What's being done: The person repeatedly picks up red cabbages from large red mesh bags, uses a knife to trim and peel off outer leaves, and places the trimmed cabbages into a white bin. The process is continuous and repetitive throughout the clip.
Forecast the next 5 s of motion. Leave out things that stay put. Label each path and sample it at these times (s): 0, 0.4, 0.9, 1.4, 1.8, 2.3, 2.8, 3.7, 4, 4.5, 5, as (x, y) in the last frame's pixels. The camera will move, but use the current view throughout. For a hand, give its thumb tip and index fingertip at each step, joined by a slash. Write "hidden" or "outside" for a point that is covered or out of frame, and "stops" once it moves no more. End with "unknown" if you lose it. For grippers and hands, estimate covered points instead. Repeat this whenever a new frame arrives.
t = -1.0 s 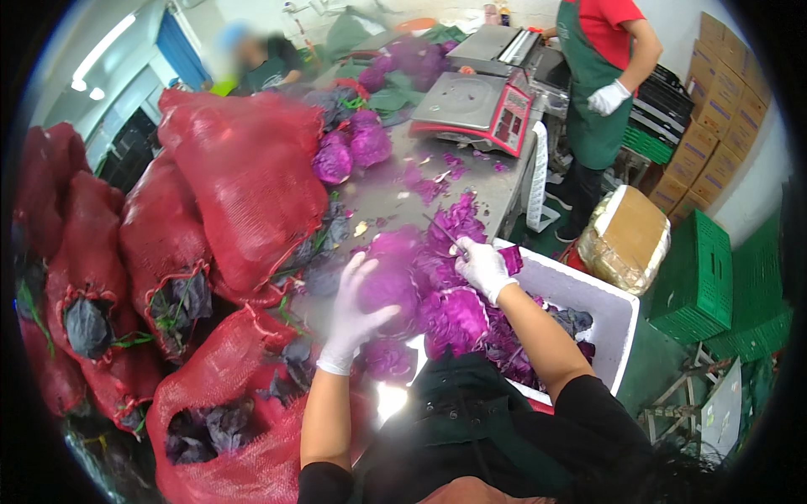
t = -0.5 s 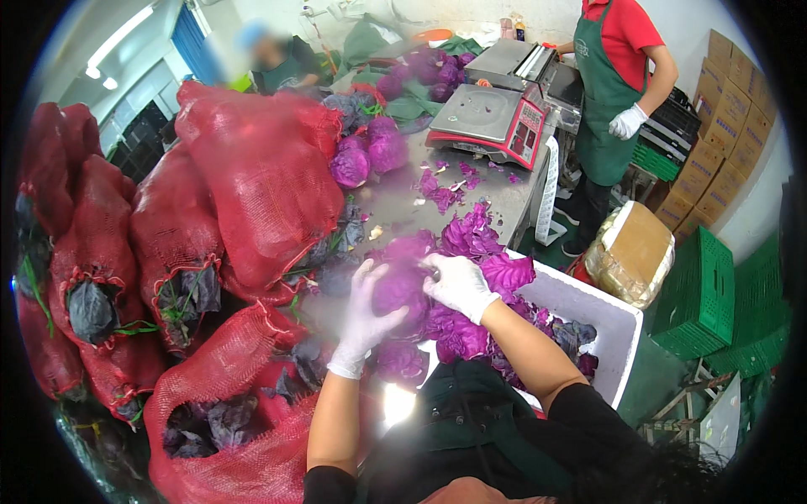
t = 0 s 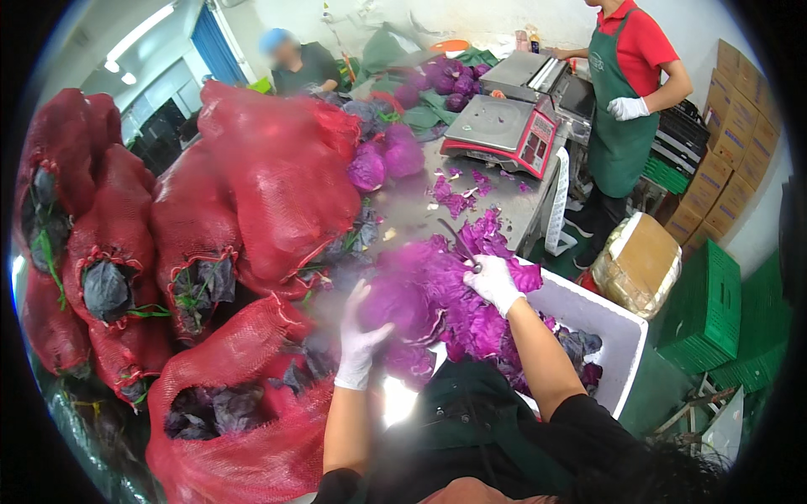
red cabbage head: (398, 310) (412, 288) (444, 294) (459, 298) (467, 303) (451, 302) (462, 305) (461, 305) (466, 304) (458, 309) (451, 313)
curved trimming knife: (459, 244) (469, 228) (469, 264) (476, 273) (495, 265) (468, 297) (486, 265) (478, 257) (494, 239) (516, 212) (431, 300)
purple cabbage leaf: hidden hidden hidden hidden hidden hidden hidden hidden (482, 274) (491, 246) (491, 245)
left hand: (394, 326)/(371, 287) (413, 321)/(414, 285) (460, 330)/(417, 273) (479, 329)/(448, 281) (480, 326)/(457, 276) (469, 325)/(432, 276) (476, 328)/(452, 277) (478, 330)/(458, 279) (484, 331)/(468, 280) (464, 336)/(449, 283) (460, 336)/(439, 280)
right hand: (469, 272)/(471, 264) (467, 258)/(468, 242) (463, 295)/(468, 265) (476, 306)/(482, 271) (500, 287)/(497, 276) (485, 312)/(476, 264) (490, 293)/(485, 264) (474, 273)/(486, 254) (474, 264)/(486, 260) (507, 232)/(513, 241) (444, 300)/(451, 282)

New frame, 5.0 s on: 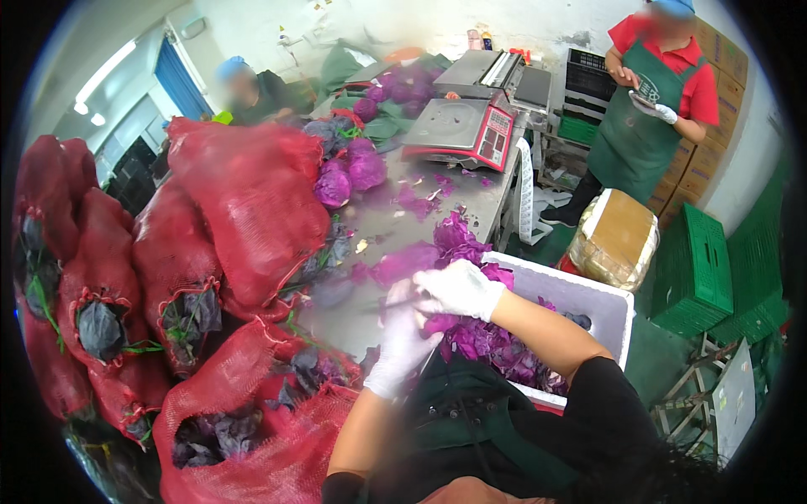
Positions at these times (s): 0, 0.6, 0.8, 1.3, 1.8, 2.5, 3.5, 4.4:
red cabbage head: (427, 312) (427, 311) (425, 305) (421, 309) (420, 309) (402, 330) (372, 340) (374, 305)
curved trimming knife: (405, 302) (420, 290) (412, 303) (468, 232) (463, 262) (392, 243) (419, 270) (414, 264)
left hand: (440, 333)/(411, 282) (437, 333)/(407, 280) (438, 330)/(408, 278) (434, 339)/(396, 286) (437, 336)/(401, 286) (417, 361)/(376, 311) (342, 336)/(362, 307) (340, 320)/(343, 298)
right hand: (418, 301)/(422, 282) (436, 306)/(430, 271) (439, 302)/(431, 271) (458, 251)/(469, 251) (462, 276)/(463, 268) (395, 269)/(398, 272) (406, 287)/(396, 274) (403, 283)/(406, 300)

